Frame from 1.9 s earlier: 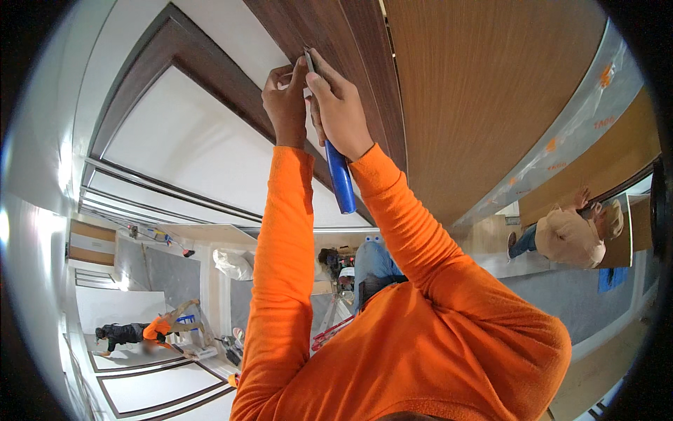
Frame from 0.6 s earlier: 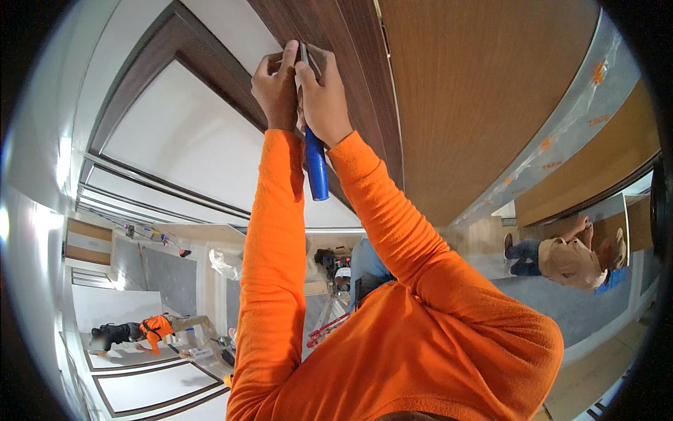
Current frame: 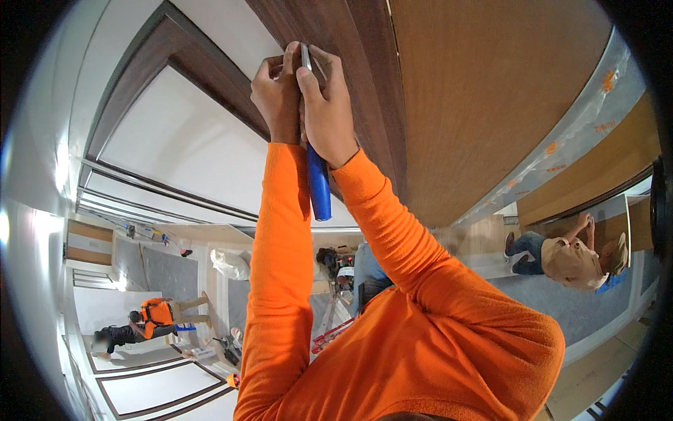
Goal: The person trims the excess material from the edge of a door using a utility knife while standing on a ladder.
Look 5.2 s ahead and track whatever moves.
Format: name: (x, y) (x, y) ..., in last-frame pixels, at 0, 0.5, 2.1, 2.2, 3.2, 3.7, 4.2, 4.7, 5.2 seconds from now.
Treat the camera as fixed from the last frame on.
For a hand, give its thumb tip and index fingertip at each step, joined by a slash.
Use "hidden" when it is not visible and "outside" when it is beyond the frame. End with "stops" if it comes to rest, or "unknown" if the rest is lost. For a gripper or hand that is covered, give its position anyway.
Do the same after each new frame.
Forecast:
blue-handled chisel: (313, 135) (321, 136) (336, 144) (337, 145) (337, 147) (337, 141) (338, 153) (348, 156) (344, 156)
left hand: (296, 44)/(291, 65) (294, 47)/(289, 63) (332, 140)/(341, 133) (333, 141)/(342, 135) (341, 140)/(339, 145) (342, 136)/(342, 139) (343, 148)/(339, 147) (352, 147)/(352, 154) (350, 144)/(352, 148)
right hand: (305, 70)/(312, 52) (305, 70)/(307, 57) (321, 76)/(314, 67) (321, 78)/(315, 66) (386, 249)/(437, 162) (398, 256)/(431, 166) (396, 241)/(400, 159) (419, 275)/(448, 168) (408, 274)/(454, 161)

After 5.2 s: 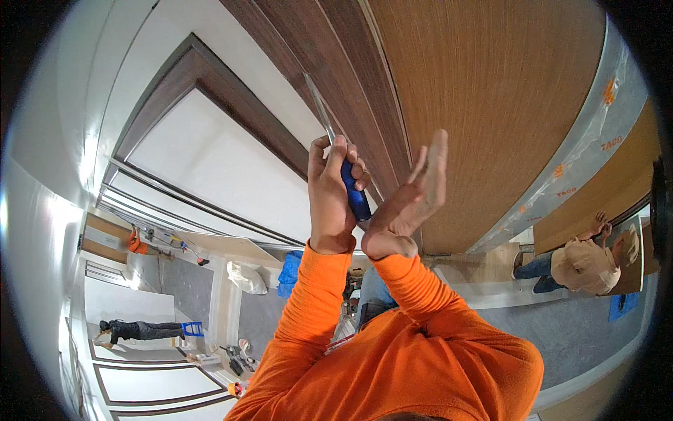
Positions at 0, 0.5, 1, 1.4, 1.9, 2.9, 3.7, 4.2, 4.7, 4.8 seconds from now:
blue-handled chisel: (338, 148) (336, 144) (351, 148) (346, 131) (349, 129) (336, 129) (333, 130) stops
left hand: (342, 138)/(345, 142) (339, 136)/(341, 139) (348, 153)/(350, 157) (298, 80)/(278, 73) (304, 80)/(288, 74) (302, 72)/(290, 70) (296, 65)/(287, 66) (301, 68)/(287, 66) (304, 67)/(292, 67) (304, 66)/(293, 68)
right hand: (381, 241)/(423, 143) (393, 251)/(414, 144) (351, 174)/(354, 137) (352, 155)/(347, 118) (348, 151)/(344, 115) (337, 149)/(335, 115) (327, 141)/(324, 107) stops

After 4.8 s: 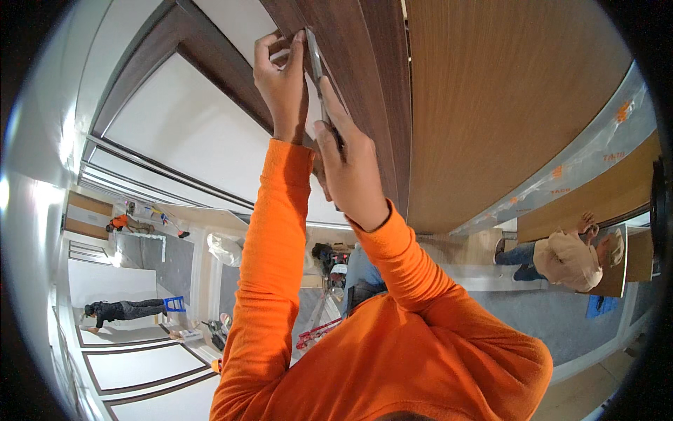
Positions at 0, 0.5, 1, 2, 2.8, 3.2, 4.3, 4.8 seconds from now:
blue-handled chisel: (327, 116) (327, 103) (326, 112) (325, 103) (320, 102) (307, 107) (321, 104) (307, 102)
left hand: (299, 35)/(285, 37) (292, 32)/(283, 36) (292, 28)/(282, 35) (292, 19)/(288, 32) stops
right hand: (319, 131)/(326, 87) (326, 128)/(327, 84) (317, 123)/(324, 76) (322, 119)/(326, 74) (317, 117)/(319, 70) (299, 124)/(312, 73) (313, 117)/(319, 68) (303, 118)/(311, 68)

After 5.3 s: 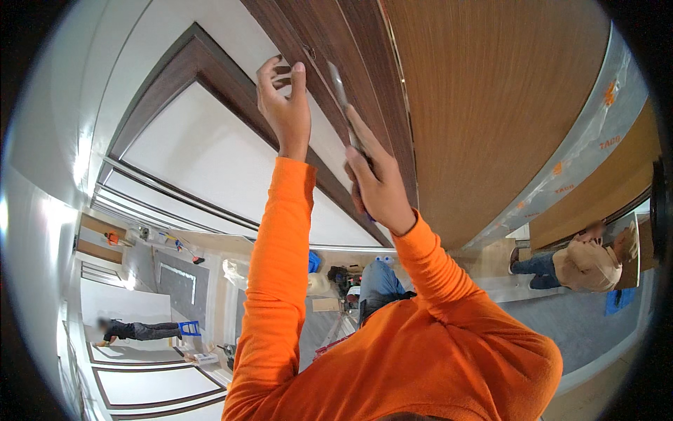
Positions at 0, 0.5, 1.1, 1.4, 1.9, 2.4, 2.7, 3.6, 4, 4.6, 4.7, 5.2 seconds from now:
blue-handled chisel: (353, 137) (404, 223) (413, 225) (406, 217) (365, 162) (362, 157) (356, 162) stops
left hand: (305, 63)/(286, 58) (315, 57)/(304, 35) (304, 56)/(297, 44) (341, 117)/(333, 106) (334, 115)/(310, 107) (330, 118)/(316, 110) (330, 116)/(319, 111) stops
right hand: (352, 156)/(352, 113) (401, 239)/(404, 211) (408, 239)/(411, 212) (403, 234)/(404, 206) (364, 185)/(370, 148) (364, 182)/(365, 146) (353, 182)/(360, 144) (355, 181)/(359, 147) (360, 186)/(364, 152) (358, 186)/(362, 150) (355, 185)/(360, 150) (354, 180)/(362, 146)

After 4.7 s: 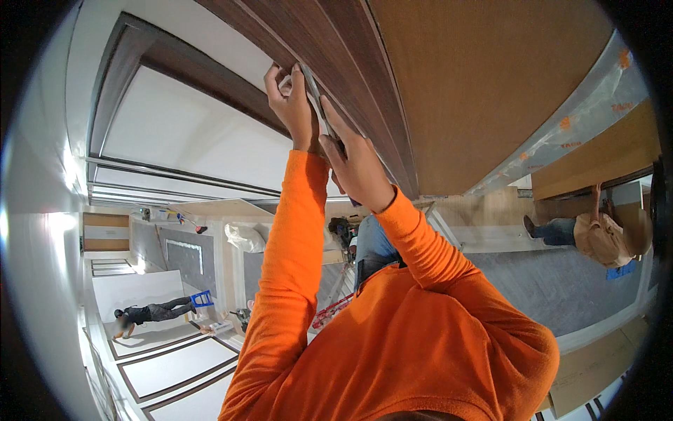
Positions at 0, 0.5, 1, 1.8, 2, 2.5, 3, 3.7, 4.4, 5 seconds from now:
blue-handled chisel: (326, 123) (329, 120) (334, 115) (331, 115) (336, 120) (357, 127) (383, 142) (373, 151) (357, 146) (356, 149)
left hand: (296, 68)/(284, 63) (297, 67)/(283, 61) (295, 63)/(280, 62) (295, 64)/(282, 63) (301, 67)/(284, 64) (330, 90)/(295, 77) (340, 109)/(311, 96) (336, 113)/(318, 108) (329, 112)/(321, 110) (326, 109)/(319, 106)
right hand: (327, 142)/(329, 101) (325, 137)/(330, 96) (330, 133)/(331, 92) (331, 138)/(330, 97) (334, 146)/(333, 107) (359, 151)/(359, 115) (383, 159)/(385, 124) (374, 169)/(375, 140) (356, 167)/(358, 134) (357, 166)/(358, 136)

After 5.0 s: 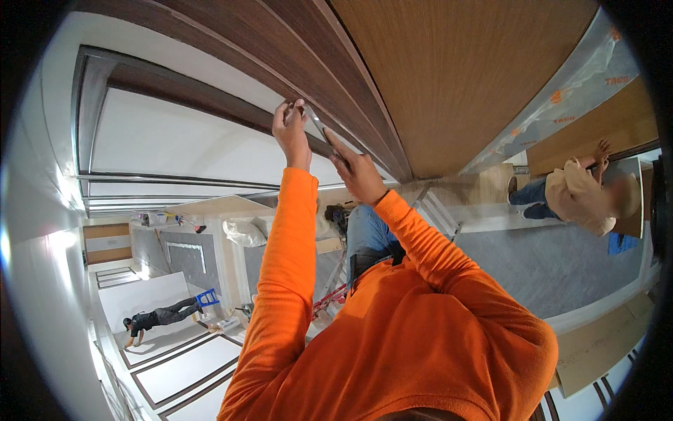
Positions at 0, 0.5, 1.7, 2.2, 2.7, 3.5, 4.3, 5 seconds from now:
blue-handled chisel: (330, 142) (331, 137) (341, 143) (374, 164) (390, 167) (476, 208) (414, 169) (246, 71)
left hand: (298, 103)/(291, 101) (301, 106)/(293, 103) (305, 111)/(302, 109) (318, 122)/(313, 115) (314, 121)/(312, 114) (336, 96)/(309, 99) (301, 74)/(281, 71) (196, 14)/(180, 10)
right hand: (332, 160)/(330, 128) (335, 154)/(332, 123) (341, 160)/(342, 129) (374, 176)/(375, 150) (391, 178)/(390, 153) (468, 212)/(471, 191) (413, 176)/(414, 148) (247, 82)/(235, 36)

